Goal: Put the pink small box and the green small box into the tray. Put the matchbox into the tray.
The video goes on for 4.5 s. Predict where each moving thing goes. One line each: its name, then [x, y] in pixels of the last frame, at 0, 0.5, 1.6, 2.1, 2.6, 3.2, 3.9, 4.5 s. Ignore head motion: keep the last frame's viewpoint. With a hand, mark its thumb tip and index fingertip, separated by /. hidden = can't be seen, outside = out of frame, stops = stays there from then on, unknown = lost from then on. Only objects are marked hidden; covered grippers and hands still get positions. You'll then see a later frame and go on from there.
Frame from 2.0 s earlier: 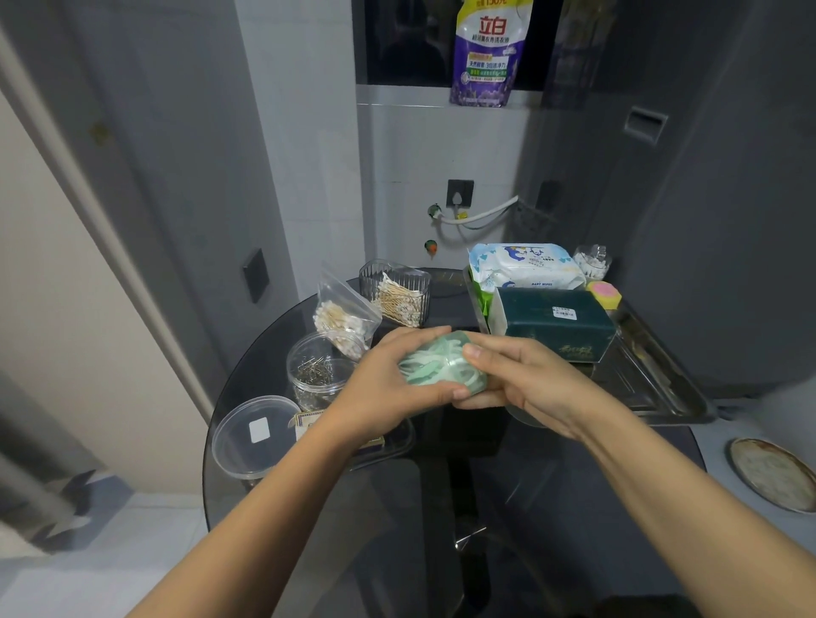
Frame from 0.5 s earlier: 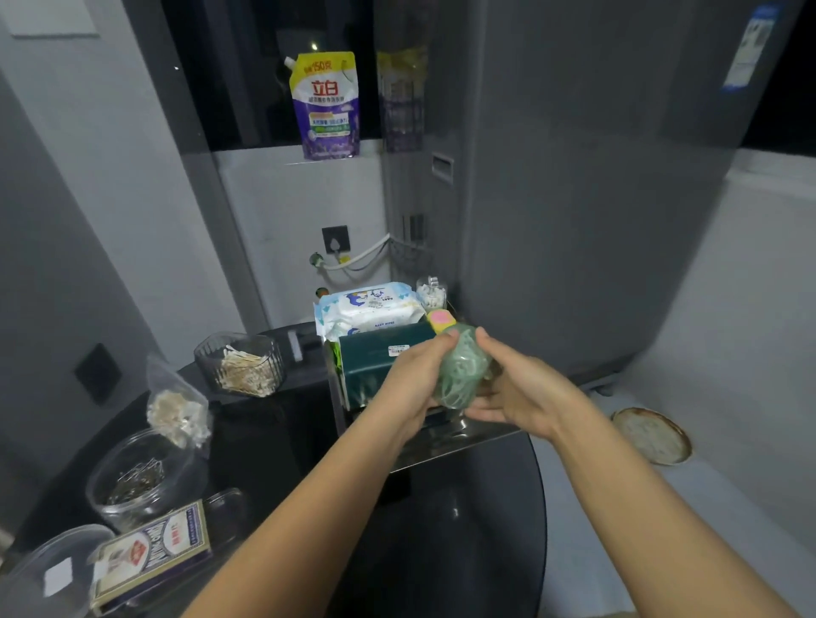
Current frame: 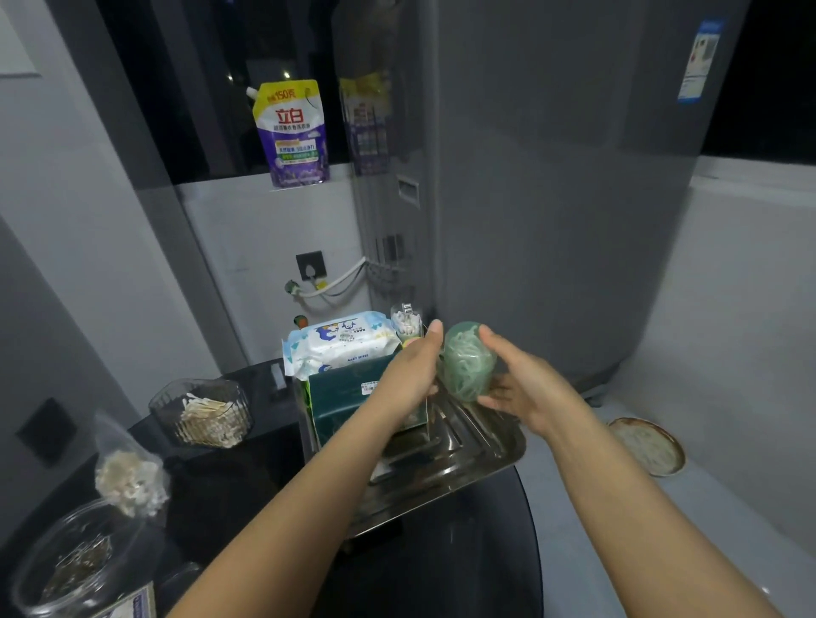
green plastic floss-pick pack: [467, 362] [463, 349] [461, 352] [449, 344] [445, 348] [441, 348] stops
small pink and yellow box: [421, 351] [425, 352] [438, 371] [431, 386] stops
left hand: [444, 316]/[461, 342] [425, 342]/[424, 340] [452, 383]/[440, 363] [423, 360]/[428, 367] [426, 344]/[437, 329] [429, 346]/[435, 328] [401, 346]/[404, 328] [190, 557]/[214, 525]
right hand: [473, 330]/[468, 344] [468, 319]/[466, 337] [467, 326]/[462, 342] [454, 333]/[451, 333] [459, 346]/[461, 331] [452, 342]/[452, 324] [442, 347]/[433, 333] [246, 505]/[230, 500]

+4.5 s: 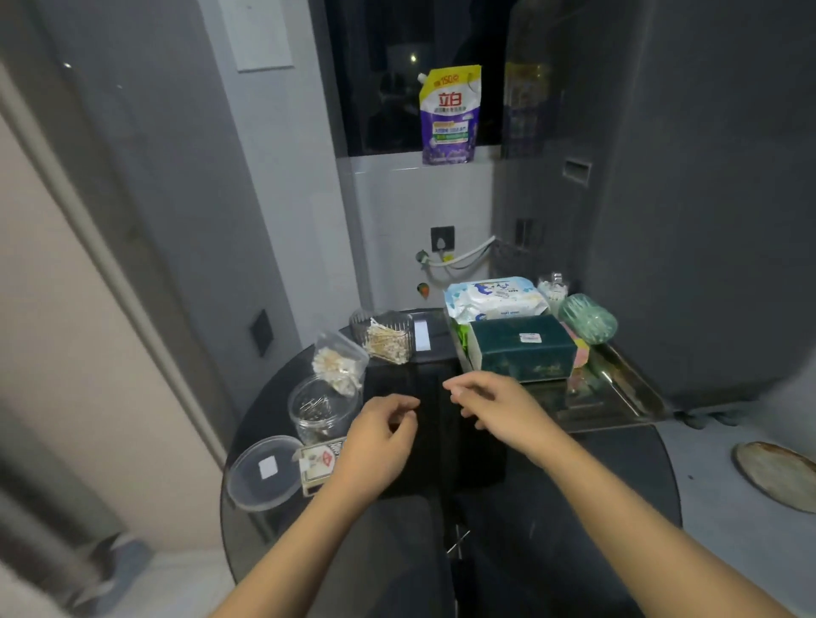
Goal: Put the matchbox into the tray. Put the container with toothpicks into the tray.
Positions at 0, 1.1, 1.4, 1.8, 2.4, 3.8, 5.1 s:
printed matchbox: [324, 463] [393, 447] [444, 417] [514, 385] [606, 352] [613, 358] [605, 366]
clear rectangular lid: hidden [393, 488] hidden hidden hidden hidden [406, 441]
left hand: [411, 412]/[422, 398] [406, 473]/[397, 400] [458, 445]/[449, 370] [532, 408]/[521, 346] [537, 358]/[532, 317] [535, 356]/[525, 321] [400, 471]/[396, 409]
right hand: [454, 386]/[439, 382] [425, 423]/[413, 424] [451, 405]/[443, 409] [531, 377]/[525, 377] [635, 350]/[645, 340] [608, 352]/[630, 353] [414, 420]/[408, 404]

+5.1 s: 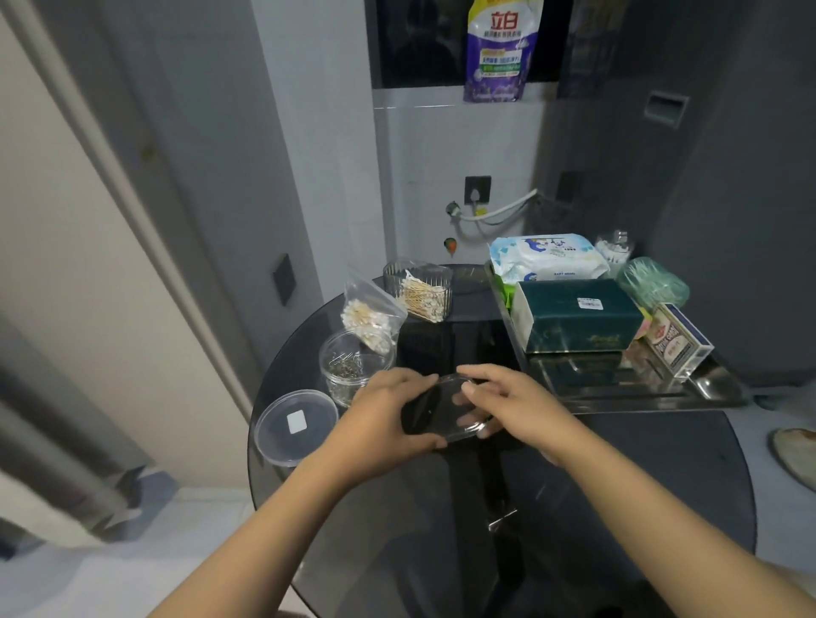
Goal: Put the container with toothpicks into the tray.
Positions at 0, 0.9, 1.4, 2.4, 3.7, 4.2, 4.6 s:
clear rectangular lid: [453, 408] [468, 367] [503, 335] [572, 351] [468, 364] stops
clear ribbed container of wooden sticks: [420, 292] [420, 292] [420, 286] [463, 377] [466, 399] stops
left hand: [445, 439]/[440, 372] [453, 394]/[441, 314] [450, 301]/[444, 286] [497, 395]/[495, 396] [429, 342]/[424, 330] [433, 348]/[425, 334] [430, 340]/[422, 325]
right hand: [462, 386]/[453, 367] [488, 338]/[454, 338] [520, 317]/[497, 313] [576, 324]/[562, 317] [466, 396]/[448, 358] stops

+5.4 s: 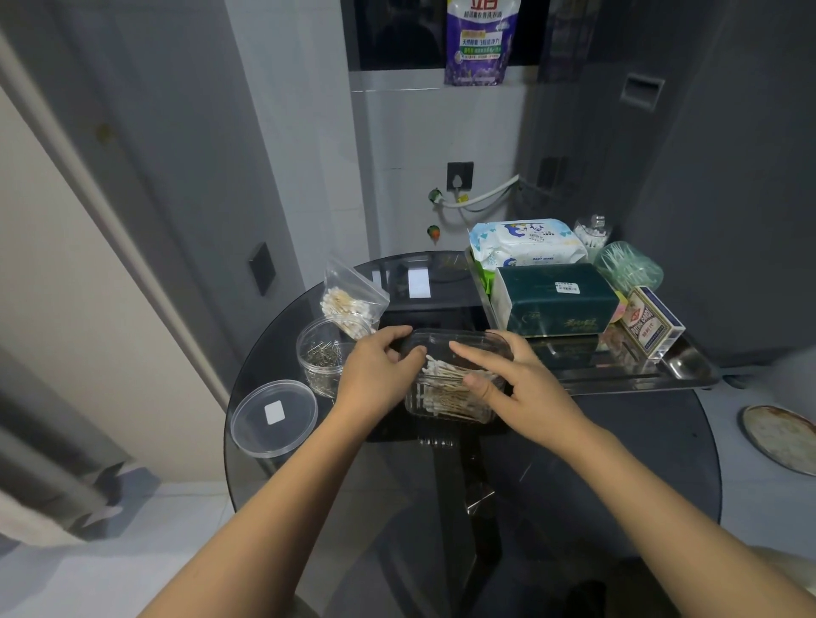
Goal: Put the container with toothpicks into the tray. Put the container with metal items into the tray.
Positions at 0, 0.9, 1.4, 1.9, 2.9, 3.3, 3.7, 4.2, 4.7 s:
clear rectangular lid: [456, 356] [454, 357] [454, 357] [491, 320] [556, 324] [556, 323] [568, 323] stops
clear ribbed container of wooden sticks: [453, 385] [450, 387] [449, 387] [488, 351] [552, 352] [551, 351] [568, 346] stops
round clear tub of metal items: [325, 357] [325, 357] [325, 357] [325, 357] [325, 357] [325, 357] [325, 357] [340, 349] [406, 364]
left hand: [419, 342]/[412, 323] [439, 343]/[445, 323] [441, 341]/[443, 319] [464, 323]/[450, 285] [552, 312]/[522, 287] [531, 314]/[510, 304] [423, 345]/[436, 338] [369, 353]/[315, 311] [413, 361]/[369, 304]
right hand: [465, 378]/[448, 340] [463, 383]/[465, 330] [459, 387]/[465, 330] [515, 355]/[519, 287] [585, 349]/[604, 294] [576, 341]/[577, 297] [470, 356]/[458, 324] [422, 366]/[412, 347] [403, 403]/[411, 318]

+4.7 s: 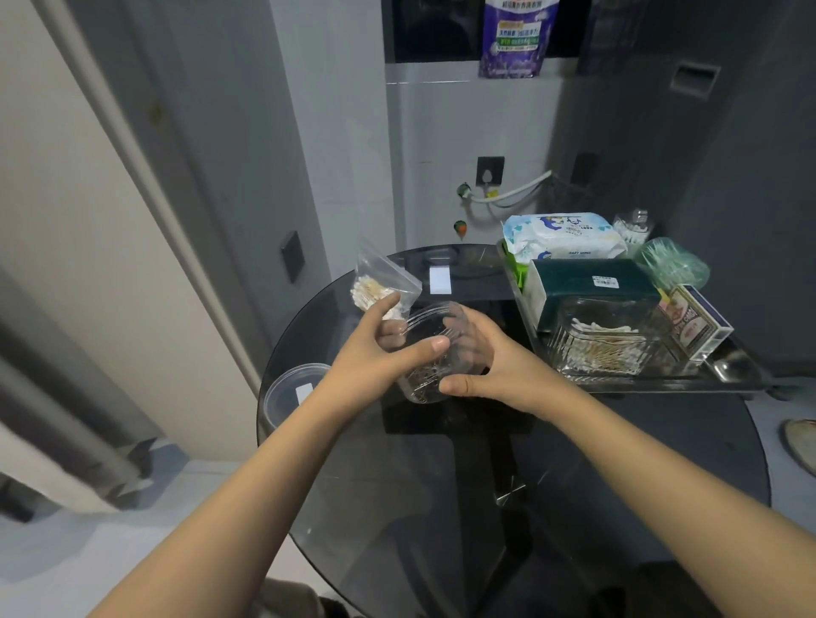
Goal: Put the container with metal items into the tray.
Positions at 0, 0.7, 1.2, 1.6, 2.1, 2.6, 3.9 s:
round clear tub of metal items: [436, 353] [430, 386] [443, 388] [479, 382] [499, 373] [491, 388] [518, 372]
round clear lid with white sticker: [296, 395] [320, 391] [369, 369] [419, 328] [477, 350] [466, 370] [497, 347]
left hand: [449, 347]/[403, 290] [354, 412]/[325, 354] [392, 349]/[371, 328] [434, 314]/[392, 324] [494, 351]/[470, 322] [502, 354]/[508, 340] [538, 378]/[521, 296]
right hand: [437, 388]/[444, 306] [427, 422]/[435, 333] [445, 433]/[455, 329] [478, 420]/[490, 329] [487, 408]/[520, 336] [489, 387]/[498, 333] [550, 338]/[497, 355]

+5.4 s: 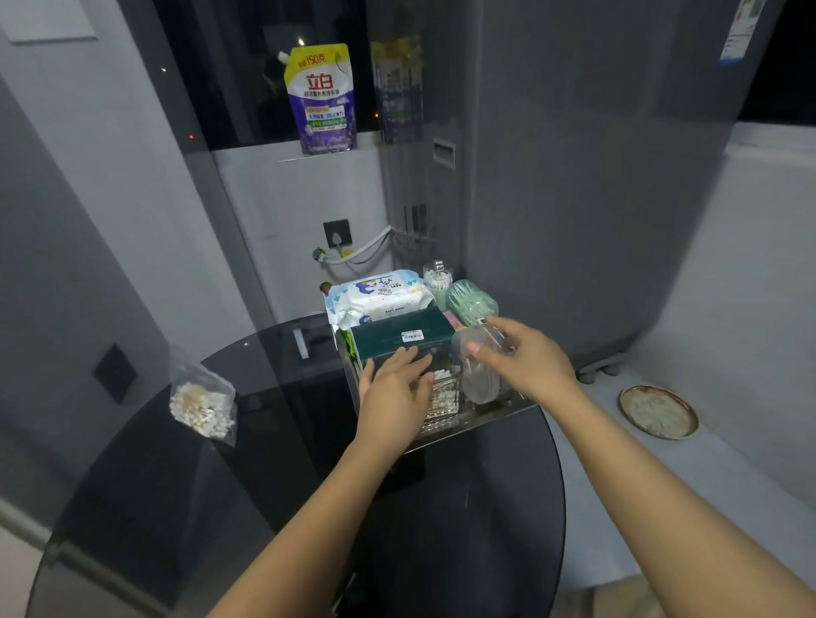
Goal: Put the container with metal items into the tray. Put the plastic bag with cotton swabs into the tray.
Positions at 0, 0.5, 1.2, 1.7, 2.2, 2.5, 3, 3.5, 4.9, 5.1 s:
round clear tub of metal items: [485, 364] [483, 376] [470, 374] stops
round clear lid with white sticker: [468, 366] [470, 378] [452, 378] stops
plastic bag of cotton swabs: [203, 401] [203, 401] [185, 398] [200, 391] [299, 429] [382, 419] [428, 405] [423, 421] [412, 425] [412, 425]
rectangular steel tray: [449, 414] [449, 414] [449, 414] [449, 414] [449, 414] [449, 414] [449, 414] [449, 414] [431, 391] [408, 394]
left hand: [429, 368]/[429, 348] [426, 367]/[426, 352] [255, 391]/[248, 367] [238, 393]/[227, 378] [278, 386]/[275, 372] [346, 375]/[349, 353] [423, 416]/[407, 382] [405, 419]/[408, 421] [402, 382]/[345, 377] [373, 384]/[311, 380]
right hand: [466, 343]/[483, 314] [464, 346]/[474, 317] [331, 390]/[320, 373] [318, 390]/[304, 369] [341, 401]/[350, 323] [429, 362]/[426, 358] [458, 367]/[457, 370] [454, 410]/[453, 410] [468, 391]/[514, 350] [439, 404]/[486, 353]

